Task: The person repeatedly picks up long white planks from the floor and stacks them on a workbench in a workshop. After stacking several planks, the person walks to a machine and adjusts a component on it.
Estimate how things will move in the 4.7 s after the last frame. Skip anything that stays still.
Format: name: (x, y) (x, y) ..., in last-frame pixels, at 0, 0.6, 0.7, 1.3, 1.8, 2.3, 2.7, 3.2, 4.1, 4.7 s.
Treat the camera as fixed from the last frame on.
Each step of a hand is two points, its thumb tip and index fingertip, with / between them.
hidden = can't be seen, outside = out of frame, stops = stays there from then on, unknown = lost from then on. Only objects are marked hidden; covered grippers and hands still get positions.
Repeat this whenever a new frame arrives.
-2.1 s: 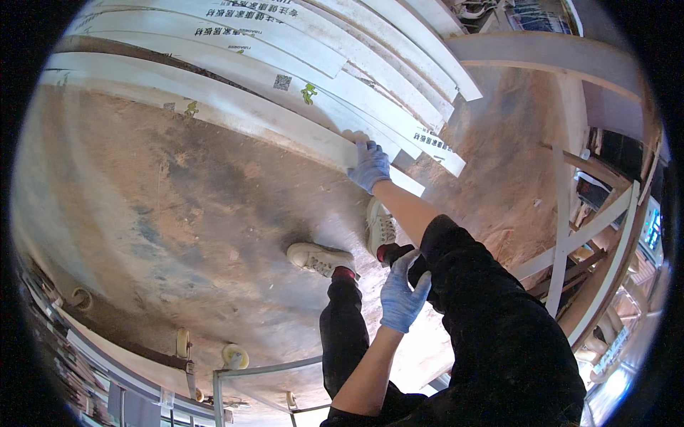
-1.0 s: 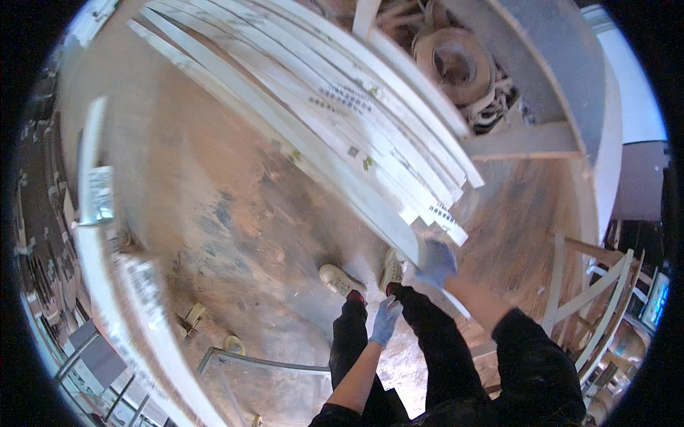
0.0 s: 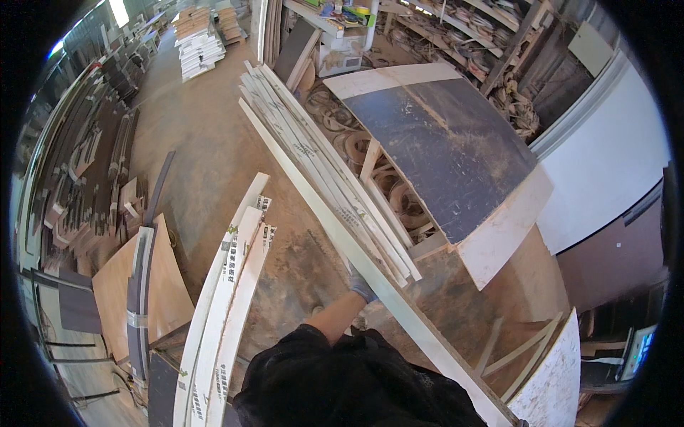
long white plank: (344, 241) (310, 278) (299, 285) (279, 353) (277, 397) outside (228, 417) (250, 293) stops
left hand: (353, 257)/(377, 255) (374, 300)/(379, 286) (365, 304)/(374, 290) (307, 352)/(312, 335) (285, 399)/(277, 378) outside/(254, 426) outside (273, 362)/(254, 360) (372, 321)/(360, 309) (372, 321)/(381, 320)
right hand: (514, 423)/(521, 421) (547, 363)/(551, 360) (547, 343)/(552, 338) (503, 235)/(503, 219) (421, 195)/(420, 190) (337, 256)/(328, 247) (266, 311)/(253, 291) (380, 334)/(383, 321) (379, 298)/(390, 290) (353, 252)/(364, 245)

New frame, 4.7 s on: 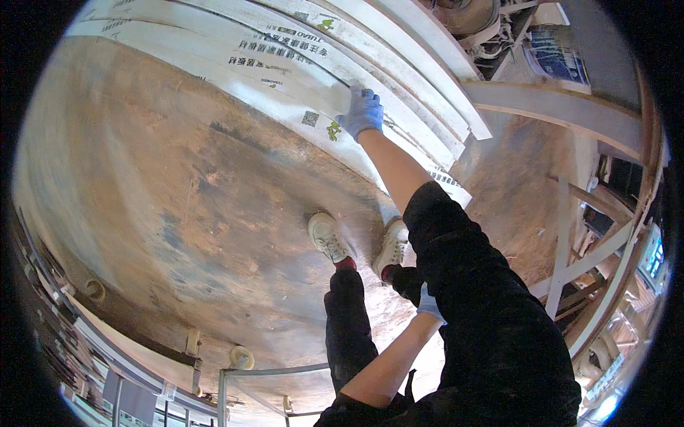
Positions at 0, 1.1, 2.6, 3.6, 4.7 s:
long white plank with black lettering: (262, 29) (282, 27) (248, 79) (316, 115) outside
left hand: (436, 269)/(452, 261) (456, 277)/(450, 254) (458, 295)/(458, 275) (350, 225)/(376, 211) unknown
right hand: (339, 118)/(355, 91) (408, 156)/(425, 123) (392, 194)/(407, 169) (531, 357)/(549, 334) (603, 318)/(609, 309)

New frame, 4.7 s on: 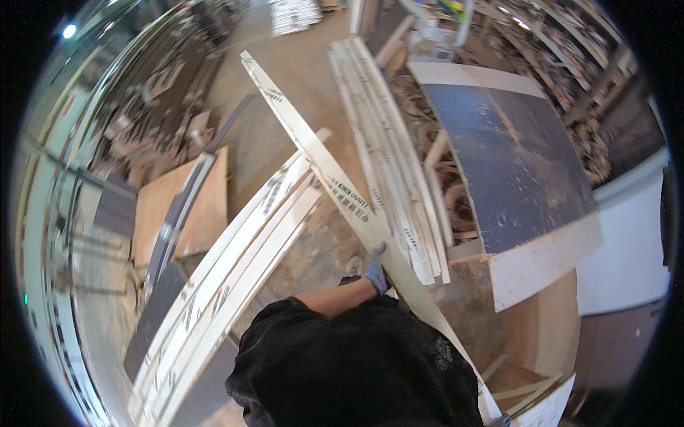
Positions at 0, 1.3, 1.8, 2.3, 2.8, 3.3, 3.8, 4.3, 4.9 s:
long white plank with black lettering: (347, 201) (235, 349) (216, 321) (226, 271) (226, 271) (226, 271) hidden hidden hidden
long white plank with lettering at its end: hidden hidden hidden hidden (378, 194) (378, 194) (385, 218) (377, 222) (372, 221)
left hand: (381, 243)/(397, 248) (215, 352)/(227, 337) (171, 358)/(178, 362) (306, 313)/(303, 298) (362, 312)/(359, 303) (371, 324)/(372, 318) (382, 319)/(383, 318) (378, 322)/(378, 323) (374, 313)/(378, 317)
right hand: (492, 424)/(501, 419) (393, 194)/(395, 190) (262, 245)/(247, 220) (375, 307)/(385, 296) (416, 355)/(424, 351) (398, 326)/(407, 325) (393, 308)/(408, 303) (385, 292)/(396, 289) (385, 275)/(401, 277)

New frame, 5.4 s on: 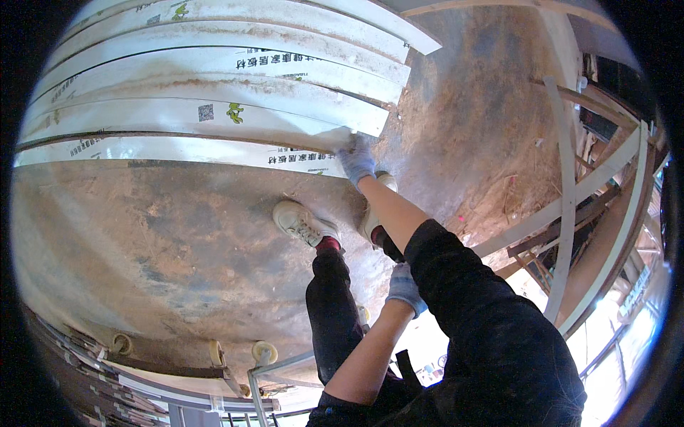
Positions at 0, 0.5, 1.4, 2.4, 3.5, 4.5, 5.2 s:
long white plank with lettering at its end: (182, 149) (183, 159) (167, 165) (157, 145) (152, 168) (106, 166) (108, 140)
long white plank with QR code and green logo: (182, 115) (183, 123) (165, 119) (162, 111) (160, 134) (118, 124) (119, 115)
left hand: (424, 259)/(439, 258) (425, 257)/(437, 254) (412, 248)/(429, 242) (412, 244)/(429, 235) (434, 270)/(438, 254) (422, 234)/(441, 231) (415, 235)/(435, 233)
right hand: (333, 149)/(351, 132) (337, 159)/(351, 147) (305, 195)/(300, 162) (291, 160)/(288, 123) (293, 196)/(275, 173) (273, 192)/(261, 163) (286, 162)/(270, 117)

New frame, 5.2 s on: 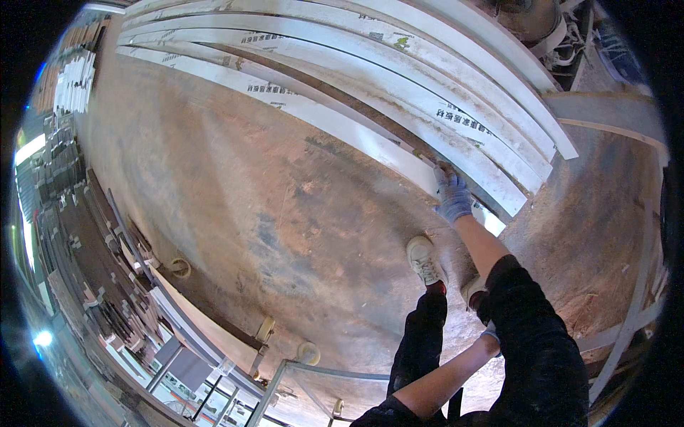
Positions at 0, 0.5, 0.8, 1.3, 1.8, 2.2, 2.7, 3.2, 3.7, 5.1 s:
long white plank with lettering at its end: (294, 107) (293, 116) (280, 134) (253, 314) hidden hidden hidden hidden hidden outside
long white plank with QR code and green logo: (310, 93) (309, 101) (288, 112) (310, 166) hidden hidden hidden hidden outside outside
left hand: (512, 305)/(526, 310) (482, 274)/(472, 259) (366, 191)/(373, 185) (473, 332)/(475, 300) unknown
right hand: (437, 206)/(440, 164) (439, 221)/(445, 178) (433, 250)/(438, 205) (547, 342)/(548, 288) unknown

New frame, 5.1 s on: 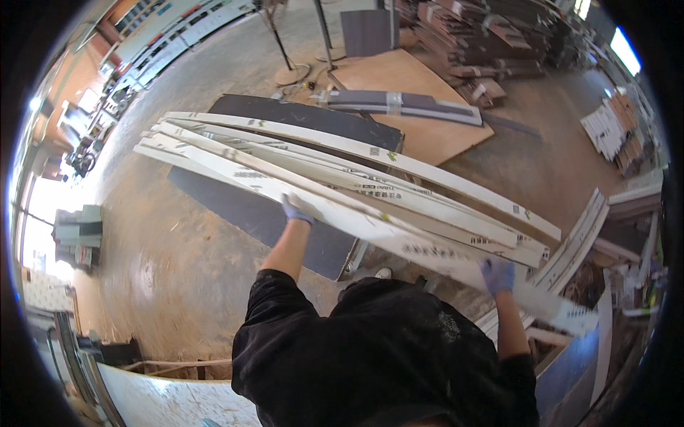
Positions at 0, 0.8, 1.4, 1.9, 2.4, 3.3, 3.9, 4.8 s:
long white plank with lettering at its end: (326, 211) (362, 184) (372, 197) (435, 221) stops
long white plank with QR code and green logo: (331, 195) (353, 184) (358, 188) (396, 197) (422, 178) (315, 152) (434, 191) (434, 191)
left hand: (282, 193)/(301, 189) (333, 191)/(337, 195) (328, 204)/(329, 210) (386, 220)/(393, 194) (413, 193)/(419, 168) (424, 200)/(423, 179) (407, 229)/(409, 205) (426, 360)/(429, 354)
right hand: (480, 263)/(486, 262) (459, 248)/(468, 226) (454, 261)/(464, 247) (443, 291)/(454, 287) (424, 376)/(428, 380) (447, 340)/(452, 340) (426, 350)/(428, 353) (429, 380)/(430, 385)

